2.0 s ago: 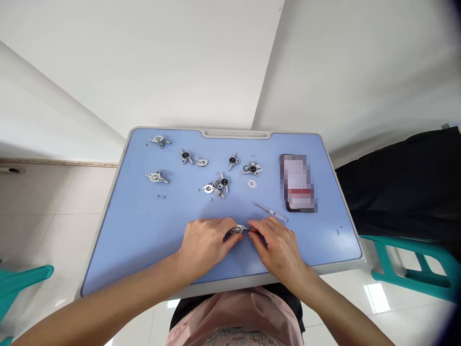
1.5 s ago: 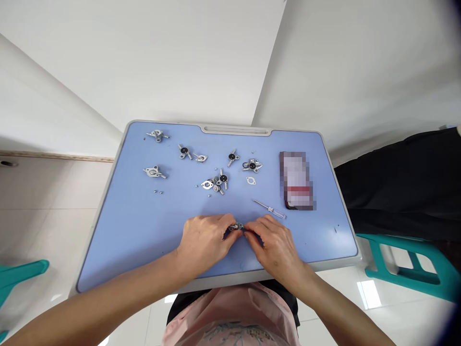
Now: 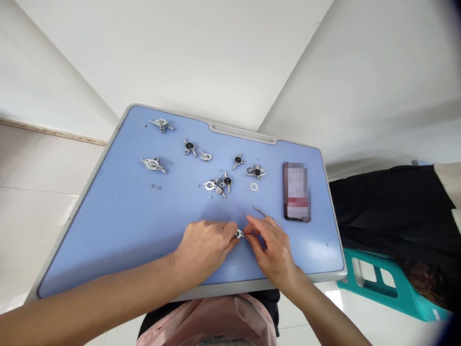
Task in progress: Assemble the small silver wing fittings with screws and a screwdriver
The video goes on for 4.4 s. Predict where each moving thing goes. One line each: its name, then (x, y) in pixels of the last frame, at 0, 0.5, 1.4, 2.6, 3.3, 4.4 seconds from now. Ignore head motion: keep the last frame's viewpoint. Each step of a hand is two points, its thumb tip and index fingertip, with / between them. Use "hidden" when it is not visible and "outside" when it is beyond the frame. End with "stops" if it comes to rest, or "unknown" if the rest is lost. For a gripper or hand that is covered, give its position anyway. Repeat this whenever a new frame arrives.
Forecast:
tiny silver screw: (245, 235) (244, 234) (242, 233) (256, 239) hidden hidden
right hand: (252, 233)/(245, 218) (250, 234)/(238, 224) (247, 231)/(242, 224) (260, 236)/(257, 240) (244, 231)/(239, 225) (237, 239)/(231, 231)

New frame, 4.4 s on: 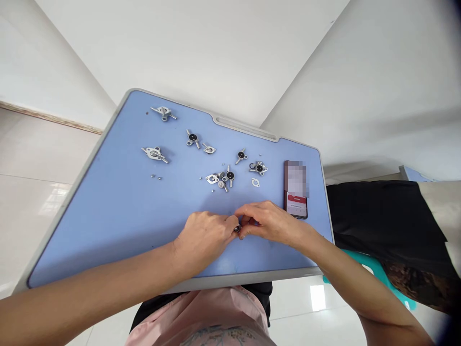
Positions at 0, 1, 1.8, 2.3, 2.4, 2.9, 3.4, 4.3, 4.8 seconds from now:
small clear-handled screwdriver: hidden (275, 217) (261, 234) (255, 230) (252, 229) (253, 232) (256, 233) (252, 234) (259, 232)
right hand: (239, 233)/(232, 225) (276, 220)/(274, 215) (268, 237)/(260, 235) (257, 230)/(266, 236) (254, 230)/(266, 236) (253, 229)/(264, 230) (252, 236)/(260, 227) (247, 238)/(254, 227) (240, 231)/(257, 231)

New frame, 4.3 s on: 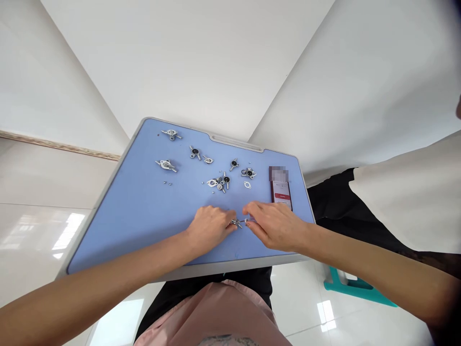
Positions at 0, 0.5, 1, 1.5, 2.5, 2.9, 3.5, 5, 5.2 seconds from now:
left hand: (233, 222)/(228, 223) (234, 222)/(227, 223) (233, 224)/(228, 222) (226, 222)/(228, 214) (224, 222)/(228, 228) (222, 222)/(227, 224) (224, 233)/(226, 226) (195, 201)/(214, 205) (197, 203)/(222, 208)
right hand: (243, 223)/(248, 216) (237, 217)/(251, 221) (249, 211)/(251, 216) (239, 222)/(240, 220) (237, 220)/(237, 223) (236, 218)/(234, 218) (237, 236)/(239, 238) (244, 225)/(240, 222) (231, 229)/(225, 232)

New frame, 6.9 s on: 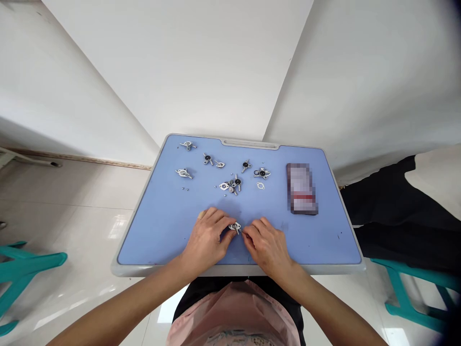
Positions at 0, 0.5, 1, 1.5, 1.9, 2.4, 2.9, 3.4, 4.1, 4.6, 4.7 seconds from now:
left hand: (233, 226)/(236, 225) (232, 226)/(235, 226) (231, 225)/(233, 225) (228, 225)/(232, 223) (227, 226)/(227, 231) (228, 227)/(230, 229) (231, 231)/(230, 228) (235, 233)/(231, 231) (229, 235)/(234, 227) (230, 231)/(233, 229) (230, 231)/(234, 228)
right hand: (246, 232)/(246, 238) (241, 221)/(239, 226) (241, 226)/(239, 232) stops

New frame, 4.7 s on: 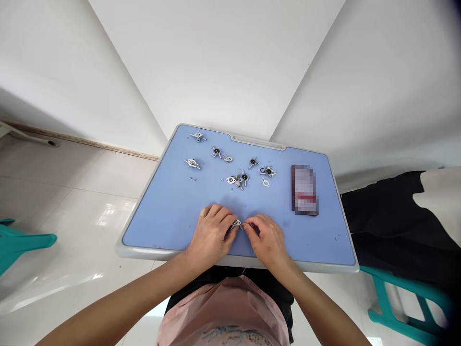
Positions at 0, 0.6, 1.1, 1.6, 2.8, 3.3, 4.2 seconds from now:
right hand: (246, 223)/(244, 228) (242, 219)/(240, 225) (240, 220)/(241, 223) (255, 218)/(250, 215) (251, 229)/(255, 231) (262, 222)/(263, 226) (245, 220)/(258, 216)

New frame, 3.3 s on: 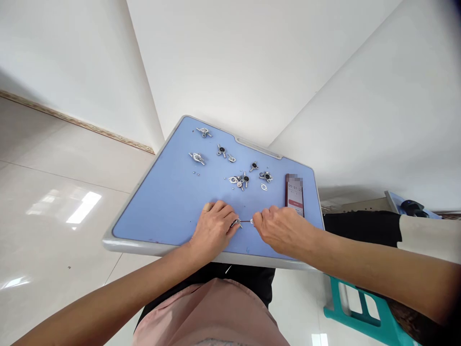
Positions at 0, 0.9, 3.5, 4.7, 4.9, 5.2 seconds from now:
silver wing fitting: (236, 222) (235, 223) (215, 137) stops
small clear-handled screwdriver: (251, 221) (249, 220) (303, 228) (290, 230) stops
left hand: (238, 220)/(237, 222) (237, 221)/(237, 222) (200, 152)/(196, 147) (193, 153)/(204, 148) (198, 156)/(208, 154) (199, 158)/(205, 155)
right hand: (265, 222)/(265, 226) (249, 220)/(260, 217) (307, 232)/(301, 227) (294, 234)/(291, 227) stops

